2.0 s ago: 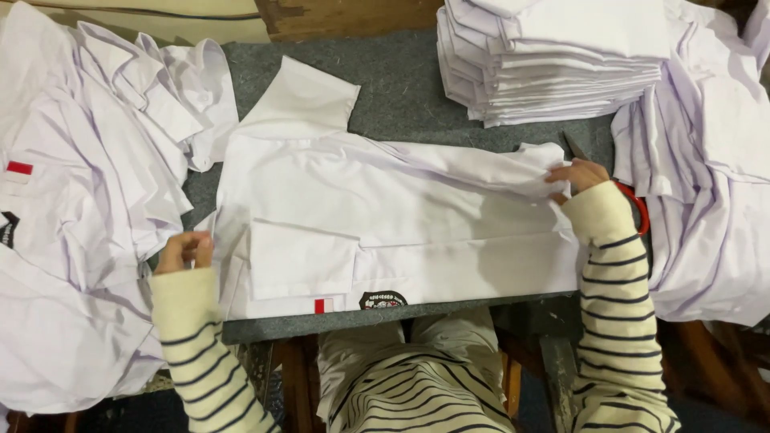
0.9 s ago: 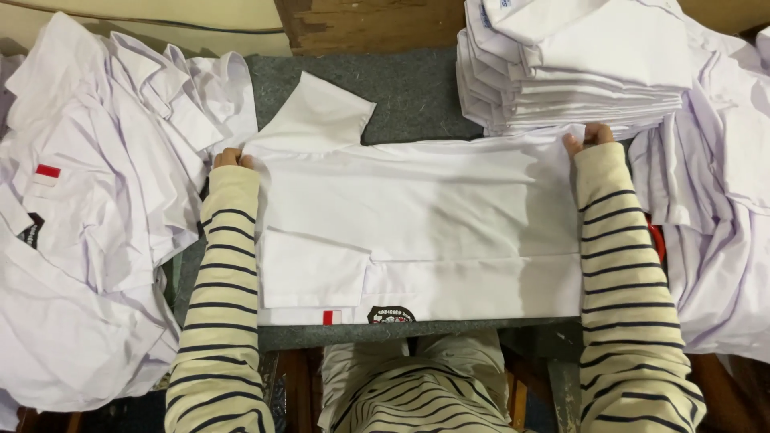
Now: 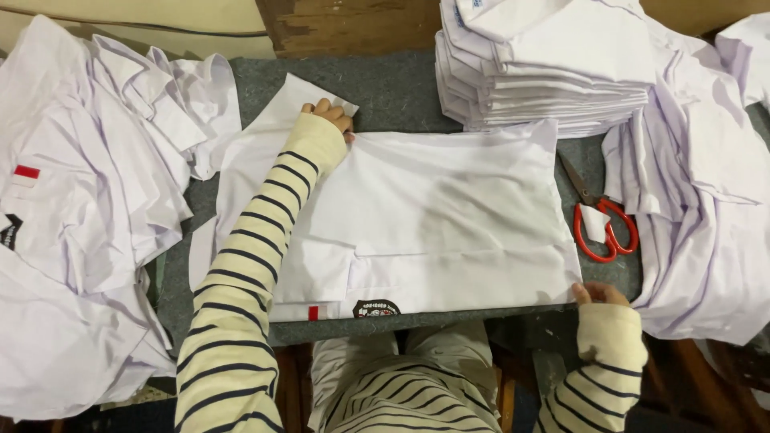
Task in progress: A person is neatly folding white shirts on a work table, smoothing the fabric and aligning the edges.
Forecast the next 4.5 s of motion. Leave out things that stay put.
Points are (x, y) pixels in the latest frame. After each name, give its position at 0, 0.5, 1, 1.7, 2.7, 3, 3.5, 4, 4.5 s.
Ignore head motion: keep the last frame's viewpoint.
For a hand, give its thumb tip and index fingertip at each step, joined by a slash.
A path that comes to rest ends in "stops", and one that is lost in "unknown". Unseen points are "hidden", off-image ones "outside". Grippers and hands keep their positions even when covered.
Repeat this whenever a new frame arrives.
left hand: (352, 136)/(348, 134) (393, 134)/(387, 129) (438, 133)/(431, 129) (467, 143)/(464, 136) (540, 211)/(555, 181) (510, 212)/(531, 182) (512, 211)/(520, 170) (522, 211)/(529, 167) (528, 204)/(535, 160)
right hand: (581, 285)/(584, 291) (562, 280)/(577, 290) (569, 281)/(576, 281) (569, 272)/(578, 271) (532, 285)/(539, 266) (579, 247)/(579, 234) (534, 162)/(549, 152) (552, 160)/(556, 160) (551, 190)/(555, 182)

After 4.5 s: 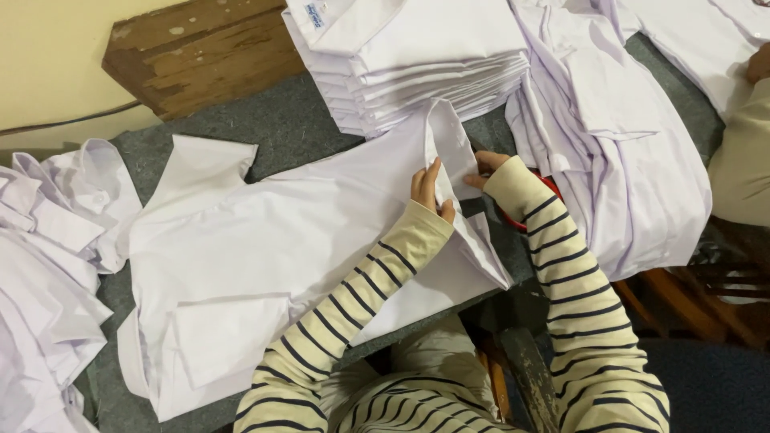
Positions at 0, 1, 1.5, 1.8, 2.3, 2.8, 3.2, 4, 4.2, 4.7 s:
white short-sleeved shirt with black badge: (313, 253) (317, 260) (318, 257) (317, 261) (316, 264) (325, 251) (325, 254) stops
left hand: (449, 202)/(439, 161) (425, 177)/(433, 151) (447, 180)/(453, 156) (455, 182)/(459, 143) (443, 172)/(454, 149) (376, 217)/(365, 184) (346, 194)/(337, 170) (114, 262)/(119, 258) (166, 277)/(158, 288) (166, 297)/(154, 303)
right hand: (464, 183)/(468, 173) (512, 270)/(528, 256) (520, 271)/(524, 243) (520, 280)/(502, 251) (514, 278)/(507, 242) (405, 210)/(396, 192) (453, 169)/(464, 149) (469, 149)/(464, 138) (464, 152)/(458, 140) (462, 156)/(458, 142)

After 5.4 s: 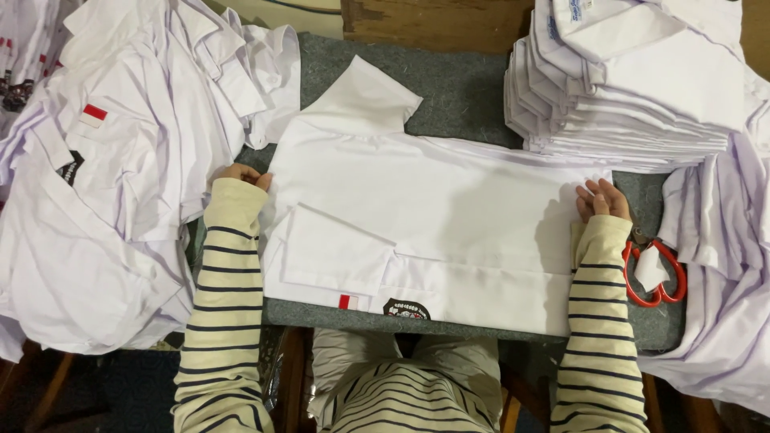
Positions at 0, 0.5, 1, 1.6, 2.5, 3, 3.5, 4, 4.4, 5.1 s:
left hand: (268, 179)/(259, 180) (272, 184)/(268, 186) (269, 179)/(262, 183) (277, 160)/(270, 168) (291, 128)/(278, 126) (422, 145)/(426, 129) (428, 143)/(414, 129) (414, 170)/(418, 164) (300, 140)/(305, 124) (282, 129)/(272, 135)
right hand: (598, 196)/(603, 181) (600, 196)/(603, 181) (601, 195)/(601, 179) (598, 194)/(603, 179) (595, 178)/(616, 166) (598, 156)/(610, 152) (613, 149)/(622, 154) (501, 188)/(501, 173) (601, 172)/(603, 160) (595, 172)/(598, 163)

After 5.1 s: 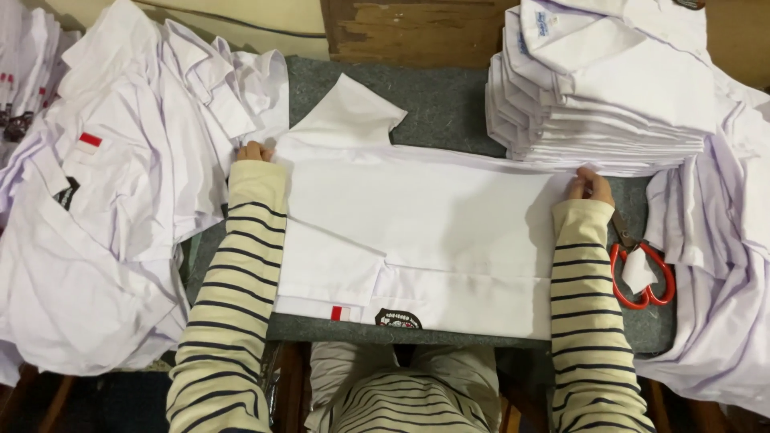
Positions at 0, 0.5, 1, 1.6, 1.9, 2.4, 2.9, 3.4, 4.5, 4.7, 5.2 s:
left hand: (271, 150)/(262, 156) (252, 233)/(241, 238) (286, 230)/(280, 215) (283, 233)/(279, 212) (282, 225)/(285, 207) (279, 216)/(278, 204) (406, 182)/(408, 178) (405, 186)/(413, 156) stops
right hand: (578, 180)/(581, 171) (463, 196)/(463, 171) (294, 196)/(286, 183) (288, 178)/(281, 151) (313, 162)/(304, 141) (546, 184)/(546, 168) (458, 183)/(455, 173) (465, 186)/(468, 163) (581, 206)/(590, 193) (502, 236)/(496, 216) (591, 240)/(587, 228)

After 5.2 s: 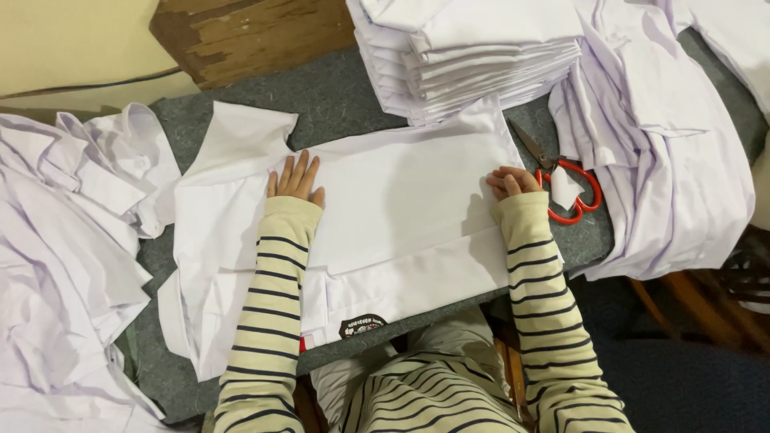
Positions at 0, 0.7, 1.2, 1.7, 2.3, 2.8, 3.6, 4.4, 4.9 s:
white short-sleeved shirt with black badge: (350, 230) (354, 235) (339, 248) (353, 248) (348, 262) (352, 261) (351, 256) (358, 254) (358, 249)
left hand: (320, 192)/(317, 159) (323, 193)/(319, 162) (207, 286)/(209, 258) (184, 381)/(198, 390) (171, 397)/(176, 411) (157, 356)/(156, 355) (174, 289)/(174, 289) (167, 283)/(164, 292) (167, 283)/(166, 292)
right hand: (508, 177)/(501, 167) (518, 171)/(511, 163) (581, 226)/(574, 224) (554, 251)/(561, 268) (561, 263)/(572, 264) (550, 261)/(565, 258) (541, 268)/(553, 261) (531, 227)/(545, 204) (530, 206)/(540, 181)

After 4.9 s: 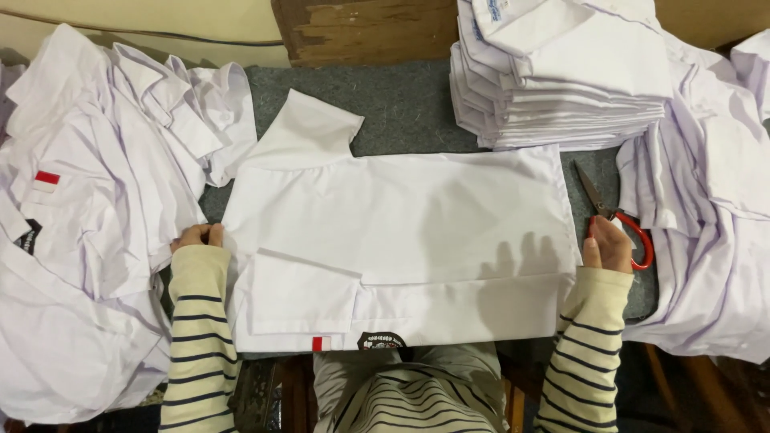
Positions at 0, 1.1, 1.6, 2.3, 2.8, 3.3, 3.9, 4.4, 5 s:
left hand: (218, 228)/(213, 236) (228, 221)/(229, 210) (295, 161)/(303, 153) (261, 160)/(263, 151) (243, 185)/(225, 183) (246, 216)/(231, 210) (234, 235)/(230, 233) stops
right hand: (587, 240)/(603, 218) (583, 184)/(588, 169) (449, 163)/(434, 156) (579, 146)/(573, 139) (559, 156)/(566, 144) (564, 152)/(574, 142) (565, 155)/(570, 150) stops

